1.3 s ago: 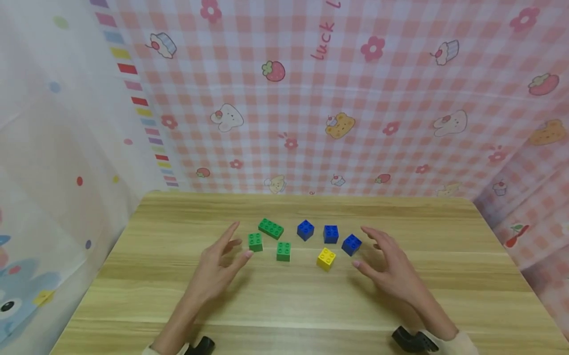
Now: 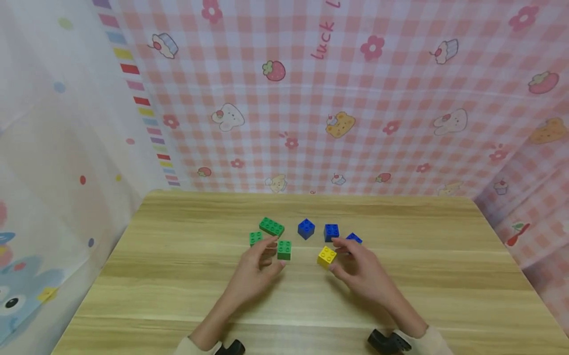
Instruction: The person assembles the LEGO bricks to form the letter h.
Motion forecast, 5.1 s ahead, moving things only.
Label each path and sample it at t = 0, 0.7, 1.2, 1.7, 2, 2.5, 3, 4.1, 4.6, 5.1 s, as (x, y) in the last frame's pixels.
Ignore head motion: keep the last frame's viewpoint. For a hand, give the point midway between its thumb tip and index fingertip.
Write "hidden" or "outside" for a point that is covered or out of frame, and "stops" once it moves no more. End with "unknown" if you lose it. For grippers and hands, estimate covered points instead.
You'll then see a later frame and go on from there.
small green square LEGO brick: (284, 250) (285, 250) (290, 253) (295, 255) (297, 255) (302, 253) (306, 252) (312, 258) stops
yellow square LEGO brick: (326, 257) (327, 256) (328, 256) (327, 253) (326, 251) (323, 247) (317, 242) (314, 244) stops
left hand: (281, 246) (285, 243) (289, 248) (294, 250) (296, 249) (300, 248) (305, 248) stops
right hand: (327, 250) (321, 251) (322, 250) (322, 248) (322, 244) (319, 241) (314, 237) (310, 239) stops

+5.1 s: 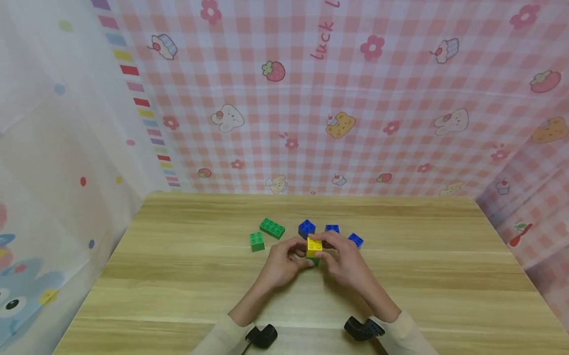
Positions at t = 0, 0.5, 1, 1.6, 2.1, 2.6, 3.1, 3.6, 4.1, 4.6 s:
left hand: (310, 250) (309, 251) (309, 250) (309, 250) (309, 251) (307, 251) (301, 241) (282, 224) (267, 225) (262, 237)
right hand: (310, 242) (310, 242) (310, 242) (310, 242) (309, 243) (317, 242) (331, 234) (342, 230) (345, 233) (346, 236)

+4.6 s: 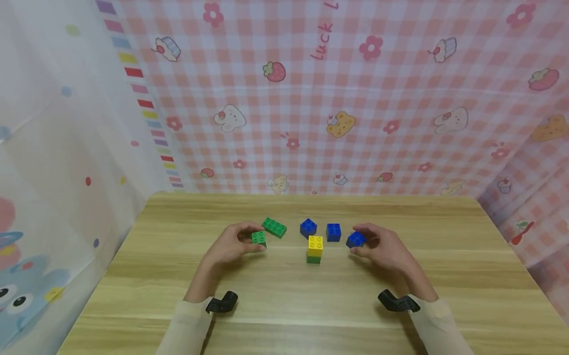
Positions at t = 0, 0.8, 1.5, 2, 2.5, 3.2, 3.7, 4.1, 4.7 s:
small green square LEGO brick: (259, 240) (259, 242) (267, 248) (274, 253) (278, 256) (286, 260) (292, 264) (298, 268) (305, 272)
blue square LEGO brick: (356, 241) (356, 242) (355, 244) (353, 244) (349, 244) (346, 245) (342, 246) (337, 249) (329, 254)
left hand: (264, 236) (262, 241) (270, 248) (276, 253) (281, 256) (288, 260) (294, 264) (300, 268) (306, 271)
right hand: (348, 235) (349, 240) (348, 241) (347, 240) (343, 241) (339, 243) (335, 244) (330, 245) (324, 252)

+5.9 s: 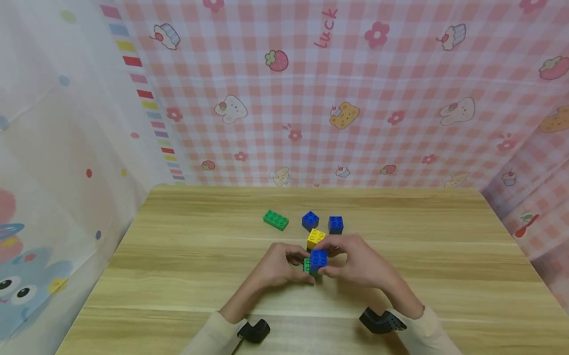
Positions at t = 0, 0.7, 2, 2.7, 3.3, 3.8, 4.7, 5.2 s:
small green square LEGO brick: (308, 266) hidden (315, 279) stops

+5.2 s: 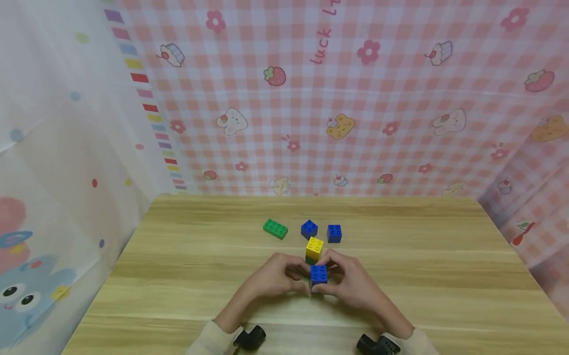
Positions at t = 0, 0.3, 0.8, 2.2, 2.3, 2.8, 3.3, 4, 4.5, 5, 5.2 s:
small green square LEGO brick: (315, 287) (318, 285) (324, 281) (333, 273) stops
blue square LEGO brick: (319, 275) (323, 274) (330, 269) (338, 258) (338, 257) stops
left hand: (309, 279) (306, 275) (295, 260) (270, 226) (271, 226) (274, 225) (273, 229) (273, 231) (274, 233) (274, 231) (274, 229)
right hand: (312, 273) (316, 273) (323, 267) (330, 256) (330, 255) (330, 252) stops

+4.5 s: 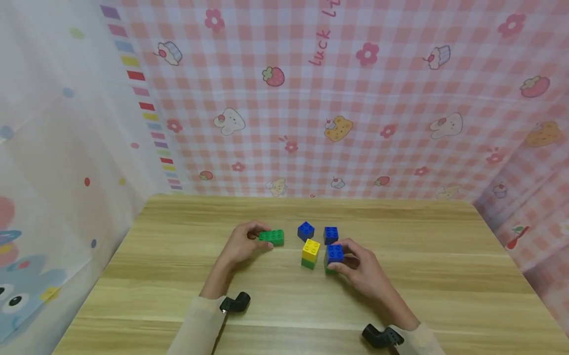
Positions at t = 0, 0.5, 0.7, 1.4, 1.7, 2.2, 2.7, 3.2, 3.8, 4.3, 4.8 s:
long green LEGO brick: (271, 237) (271, 233) (272, 230) (283, 222) (291, 226) (303, 232) (312, 238) (316, 242) (319, 246) stops
left hand: (271, 235) (270, 232) (271, 230) (281, 223) (289, 226) (301, 231) (309, 235) (313, 239) (316, 242) stops

